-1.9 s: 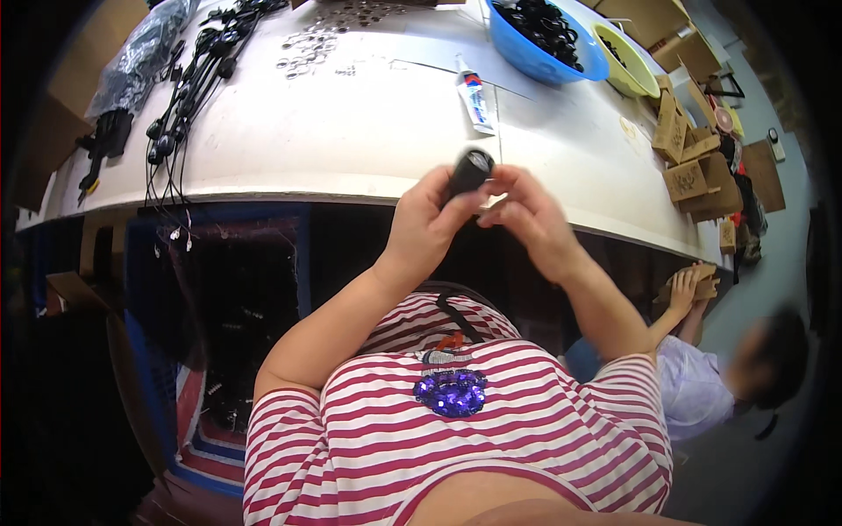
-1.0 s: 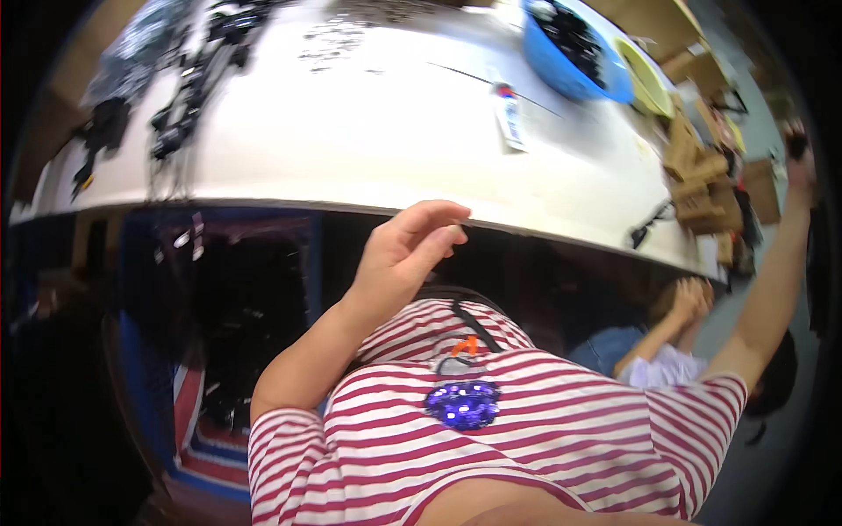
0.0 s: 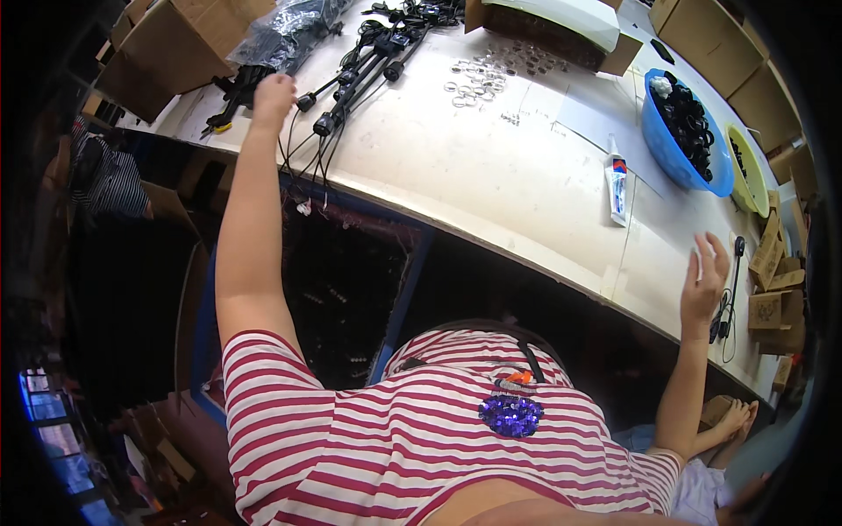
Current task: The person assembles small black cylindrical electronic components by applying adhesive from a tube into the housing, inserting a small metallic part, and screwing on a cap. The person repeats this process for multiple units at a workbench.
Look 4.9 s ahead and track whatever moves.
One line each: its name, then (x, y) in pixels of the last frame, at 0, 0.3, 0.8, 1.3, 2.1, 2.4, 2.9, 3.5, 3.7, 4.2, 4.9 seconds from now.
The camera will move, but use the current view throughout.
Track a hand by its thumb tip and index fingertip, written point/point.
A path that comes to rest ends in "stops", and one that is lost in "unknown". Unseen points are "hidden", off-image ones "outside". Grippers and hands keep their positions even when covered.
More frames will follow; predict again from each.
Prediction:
black gooseneck lamp with cord: (286, 75) (251, 95) (467, 248) (499, 264) (474, 236) (529, 311) (524, 326) (538, 335) (528, 330) (525, 322) (528, 329)
left hand: (285, 82)/(289, 85) (259, 81)/(265, 79) (397, 226)/(394, 209) (432, 222)/(464, 176) (481, 270)/(499, 220) (530, 316)/(540, 282) (519, 331)/(529, 294) (498, 284)/(499, 282) (496, 289)/(494, 285) (504, 277)/(510, 281) (512, 297)/(512, 295)
right hand: (697, 253)/(700, 232) (654, 236)/(656, 208) (510, 282)/(512, 278) (512, 307)/(521, 290) (531, 314)/(526, 300) (553, 310)/(559, 286) (521, 298)/(516, 297) (518, 295)/(517, 296) (516, 298)/(516, 297) (526, 291)/(520, 284) (530, 298)/(531, 290)

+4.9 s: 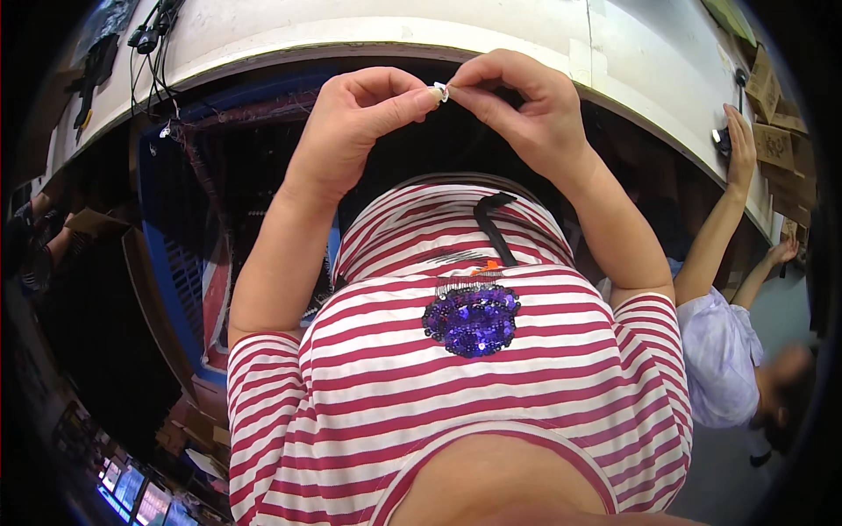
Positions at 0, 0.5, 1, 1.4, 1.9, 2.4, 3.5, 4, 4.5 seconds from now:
black gooseneck lamp with cord: (460, 131) (455, 127) (471, 127) (456, 87) (398, 70) (392, 20) (441, 39) (440, 43) (435, 45)
white glue tube: outside outside outside outside outside (490, 34) (508, 76) (509, 81) (506, 83)
left hand: (430, 100)/(433, 100) (428, 83)/(434, 88) (439, 86)/(444, 87) (455, 105)/(456, 59) (446, 73)/(431, 68) (447, 25)/(439, 14) (498, 53)/(491, 42) (495, 62)/(490, 49) (489, 63)/(482, 49)
right hand: (461, 96)/(459, 84) (464, 97)/(456, 81) (470, 94)/(462, 76) (503, 76)/(503, 67) outside outside/(495, 5) (496, 42)/(514, 63) (493, 47)/(515, 70) (486, 47)/(517, 73)

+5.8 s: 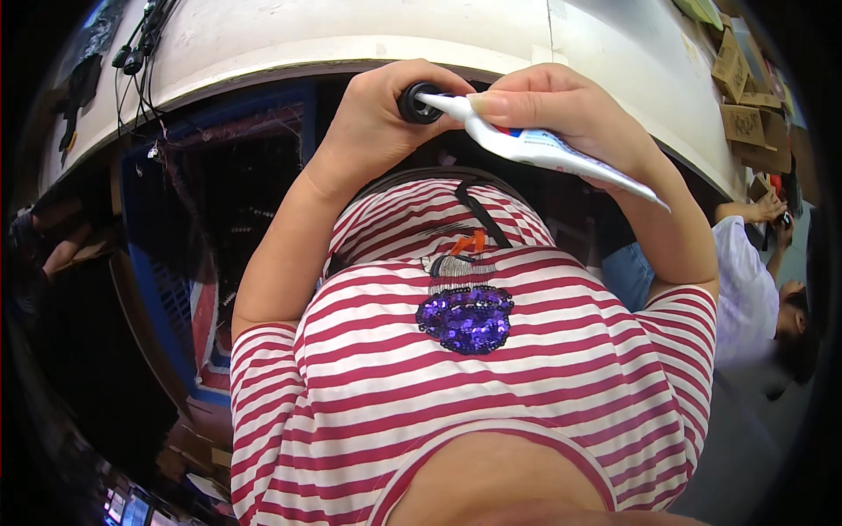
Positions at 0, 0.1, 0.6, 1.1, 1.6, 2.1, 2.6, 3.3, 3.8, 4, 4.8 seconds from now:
black gooseneck lamp with cord: (420, 103) (422, 105) (417, 70) (396, 51) (392, 51) (419, 62) (429, 72) (250, 69) (303, 37) (330, 29) (419, 30)
white glue tube: (539, 147) (548, 145) (554, 110) outside outside stops
small clear round lens: hidden hidden hidden hidden hidden hidden hidden outside outside outside (419, 25)
left hand: (471, 125)/(467, 93) (469, 124)/(466, 93) (464, 93)/(461, 66) (424, 68)/(423, 39) (415, 71)/(415, 17) (465, 71)/(448, 3) (472, 93)/(469, 10) (240, 102)/(281, 8) (294, 59)/(335, 19) (309, 50)/(361, 25) (431, 47)/(442, 37)
right hand: (477, 105)/(476, 134) (479, 102)/(473, 130) (496, 71)/(495, 111) outside (483, 28)/(490, 30) (412, 146)/(416, 148) (408, 161)/(408, 160) outside outside outside outside

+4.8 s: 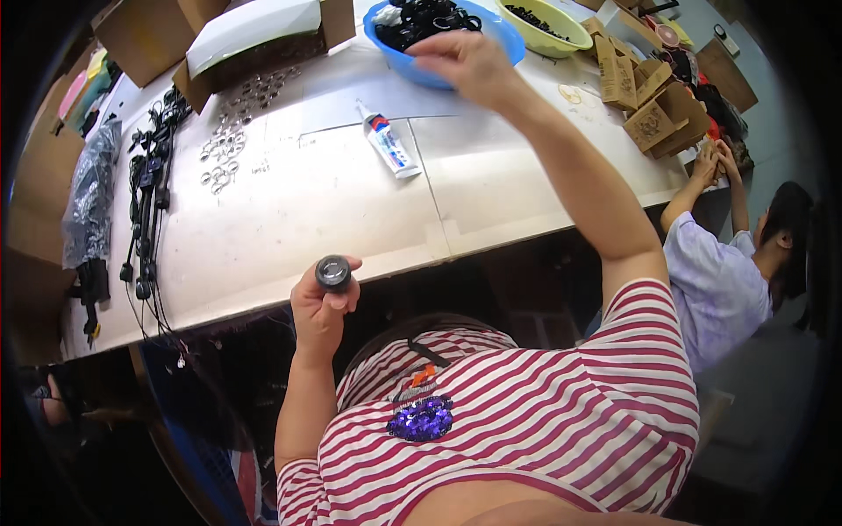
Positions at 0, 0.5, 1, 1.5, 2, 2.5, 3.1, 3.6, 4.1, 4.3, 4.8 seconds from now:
black gooseneck lamp with cord: (334, 274) (314, 276) (314, 303) (319, 290) (350, 286) (373, 294) (376, 286) (387, 287) (390, 288) (387, 283) (391, 281)
small clear round lens: (333, 270) (312, 271) (312, 298) (318, 283) hidden hidden hidden hidden hidden hidden hidden
black ring cap: hidden (462, 53) (345, 225) (336, 231) (350, 280) (381, 296) (382, 283) (393, 283) (398, 290) (395, 275) (399, 274)
left hand: (341, 298)/(355, 260) (316, 303)/(337, 265) (314, 330)/(336, 288) (322, 308)/(335, 281) (358, 303)/(366, 285) (383, 308)/(385, 286) (385, 305)/(389, 286) (395, 305)/(397, 285) (399, 306)/(399, 281) stops
right hand: (423, 75)/(413, 61) (459, 51)/(463, 47) (338, 210)/(349, 216) (347, 249)/(329, 225) (368, 290)/(335, 268) (394, 302)/(354, 287) (398, 301)/(367, 273) (406, 299)/(380, 270) (416, 296)/(375, 281) (415, 295)/(379, 262) (419, 286)/(384, 263)

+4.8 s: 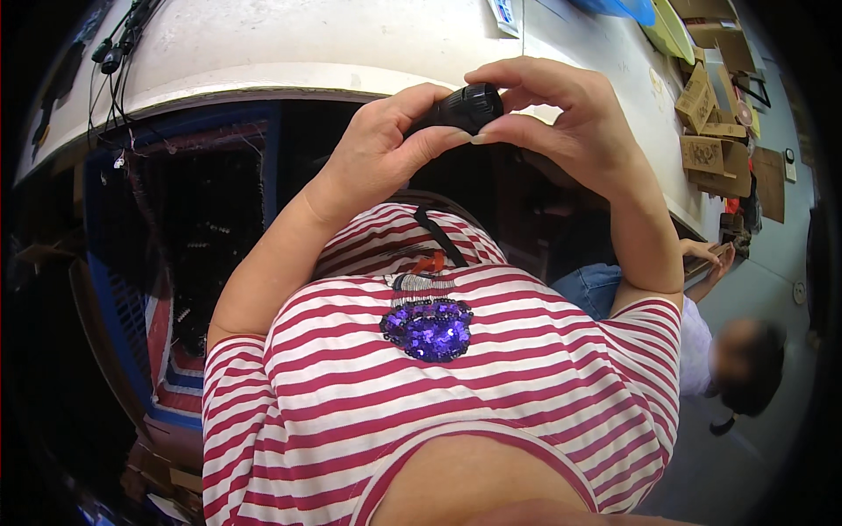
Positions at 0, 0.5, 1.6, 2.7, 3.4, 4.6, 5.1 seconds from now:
black gooseneck lamp with cord: (455, 112) (447, 113) (455, 114) (459, 119) (457, 110) (430, 122) (753, 176)
black ring cap: (484, 103) (495, 109) (485, 106) (491, 110) (489, 102) outside (529, 10)
left hand: (462, 140)/(463, 115) (457, 137)/(461, 118) (462, 142)/(462, 119) (459, 142)/(461, 116) (466, 135)/(457, 110) (413, 28)/(435, 31) (394, 15)/outside
right hand: (497, 129)/(475, 81) (505, 122)/(476, 84) (489, 135)/(486, 85) (477, 141)/(507, 104) (487, 118)/(505, 103) (447, 172)/(437, 171) (783, 148)/(765, 121)

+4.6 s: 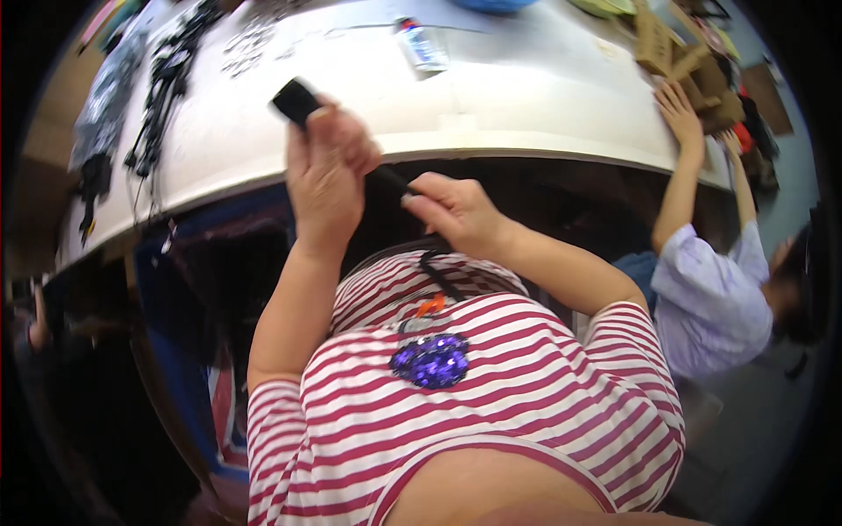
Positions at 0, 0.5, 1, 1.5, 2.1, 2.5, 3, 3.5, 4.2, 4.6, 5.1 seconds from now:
black gooseneck lamp with cord: (375, 168) (691, 69) (676, 67) (610, 66) (623, 83) stops
black gooseneck lamp with cord: hidden hidden (156, 112) (156, 110) (170, 93) (158, 68) (171, 72) (88, 58) (267, 150) (341, 190) (343, 209)
black ring cap: (288, 97) (431, 44) (532, 31) (592, 34) stops
left hand: (310, 113)/(337, 104) (296, 110)/(322, 78) (174, 140)/(166, 127) (166, 121)/(152, 123) (205, 65)/(173, 73) (190, 47)/(156, 42) (190, 58)/(184, 57) (84, 67)/(94, 63) (162, 154)/(164, 132) (185, 189)/(246, 135) (231, 203)/(260, 144)
right hand: (411, 205)/(408, 207) (689, 12)/(659, 2) (666, 68)/(665, 58) (614, 78)/(613, 61) (436, 85)/(427, 76) (434, 85)/(425, 77) unknown

